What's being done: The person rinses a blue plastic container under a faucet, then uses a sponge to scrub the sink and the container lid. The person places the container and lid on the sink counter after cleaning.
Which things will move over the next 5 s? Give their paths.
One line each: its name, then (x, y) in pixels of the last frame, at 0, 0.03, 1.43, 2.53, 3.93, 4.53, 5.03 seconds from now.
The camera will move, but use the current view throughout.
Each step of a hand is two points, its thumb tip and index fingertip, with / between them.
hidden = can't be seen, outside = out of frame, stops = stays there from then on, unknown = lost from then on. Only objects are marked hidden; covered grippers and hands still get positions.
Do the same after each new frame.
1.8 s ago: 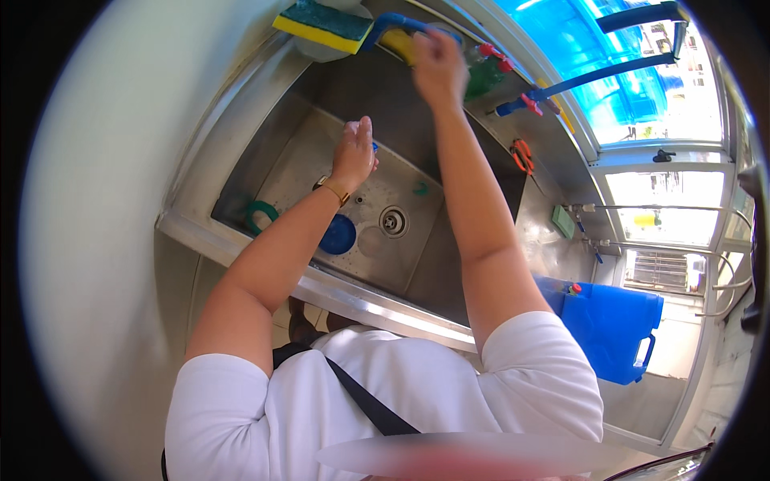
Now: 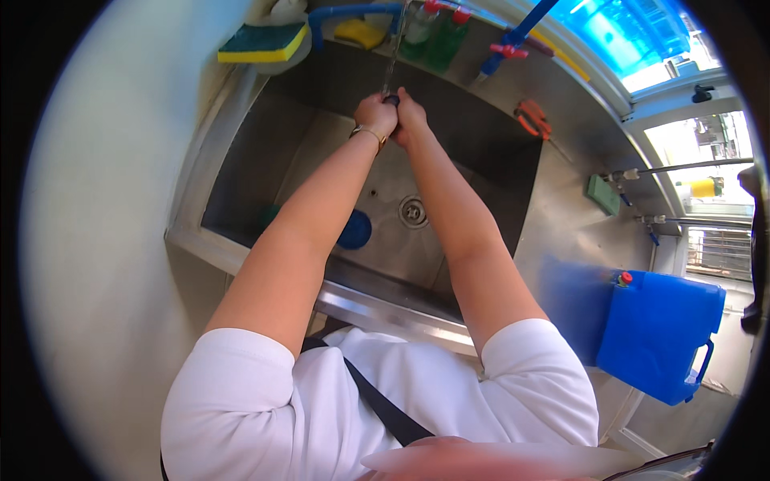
large blue round lid: (353, 230) (353, 230) (365, 111) (377, 107) (380, 103) (411, 267) (378, 172)
small blue cap: (391, 101) (388, 101) hidden hidden hidden hidden (357, 120)
translucent round inner lid: (389, 230) (389, 230) (389, 230) (389, 230) (389, 230) (404, 232) (373, 130)
left hand: (390, 98)/(387, 95) (389, 98)/(384, 97) (362, 95)/(375, 102) (361, 105)/(369, 117) (365, 84)/(380, 84) (394, 105)/(390, 106) (360, 114)/(354, 115)
right hand: (410, 78)/(393, 88) (399, 83)/(382, 89) (360, 106)/(371, 96) (387, 137)/(372, 109) (384, 83)/(411, 89) (406, 238)/(421, 219) (375, 142)/(376, 141)

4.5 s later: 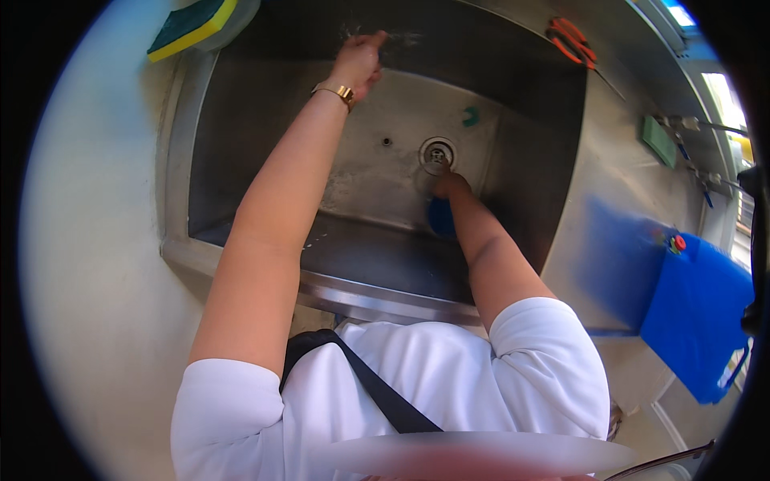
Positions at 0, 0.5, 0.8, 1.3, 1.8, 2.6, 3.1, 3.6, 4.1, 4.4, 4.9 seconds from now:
large blue round lid: (443, 215) (388, 120) (387, 114) (400, 113) (380, 106) (376, 108) (393, 89) outside (468, 41) (426, 165) (428, 205)
small blue cap: hidden (348, 66) (332, 54) (348, 37) (343, 44) (343, 29) (337, 42) (361, 52) (343, 104) (352, 132) (319, 102)
translucent round inner lid: (430, 180) (369, 75) (353, 62) (352, 50) (351, 38) (348, 34) (339, 37) (364, 69) (319, 135) (334, 183) (302, 158)
left hand: (387, 42)/(383, 43) (350, 60)/(344, 61) (333, 43)/(338, 42) (341, 35)/(358, 40) (337, 39)/(328, 38) (349, 25)/(353, 23) (339, 37)/(344, 36) (357, 57)/(364, 32) (339, 108)/(343, 98) (349, 139)/(350, 124) (325, 169)/(324, 159)
right hand: (433, 185)/(449, 162) (376, 87)/(379, 84) (348, 88)/(343, 65) (350, 88)/(356, 78) (352, 41)/(362, 41) (355, 41)/(368, 46) (347, 46)/(364, 45) outside (504, 25)/(495, 12) (414, 139)/(426, 140) (405, 190)/(421, 174)

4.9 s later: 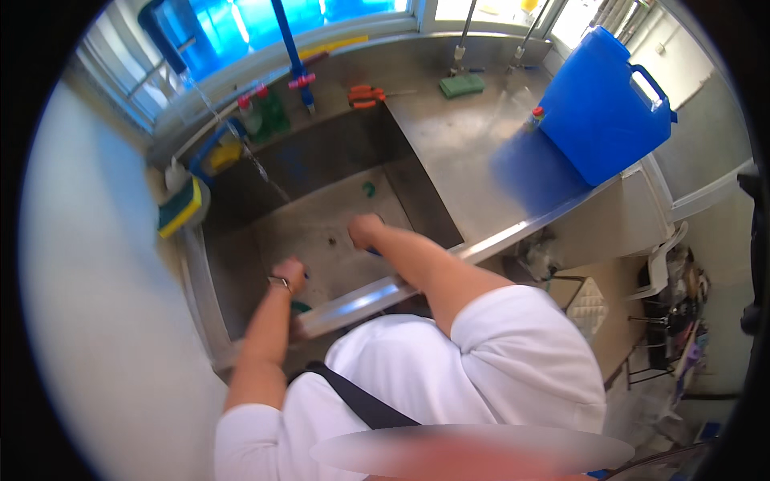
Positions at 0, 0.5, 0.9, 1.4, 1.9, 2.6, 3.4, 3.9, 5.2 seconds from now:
large blue round lid: (373, 249) (284, 113) (313, 162) (356, 232) (359, 241) (358, 240) (552, 187) (537, 144) (536, 106)
small blue cap: (270, 222) (225, 195) (258, 205) (297, 250) (303, 252) (281, 219) (473, 188) (468, 148) hidden
translucent round inner lid: (271, 225) (223, 172) (261, 202) (299, 248) (303, 262) (297, 224) (539, 189) (537, 146) (536, 106)
left hand: (300, 271)/(296, 266) (224, 197)/(216, 186) (257, 206)/(253, 200) (293, 249)/(287, 239) (301, 251)/(299, 246) (278, 219)/(275, 218) (479, 184)/(477, 182) (473, 150)/(472, 144) (346, 235)/(331, 220)
right hand: (351, 249)/(355, 236) (314, 118)/(325, 98) (311, 143)/(321, 124) (347, 223)/(349, 202) (354, 211)/(356, 193) (362, 235)/(357, 220) (513, 209)/(510, 203) (519, 170)/(519, 164) (382, 193)/(372, 192)

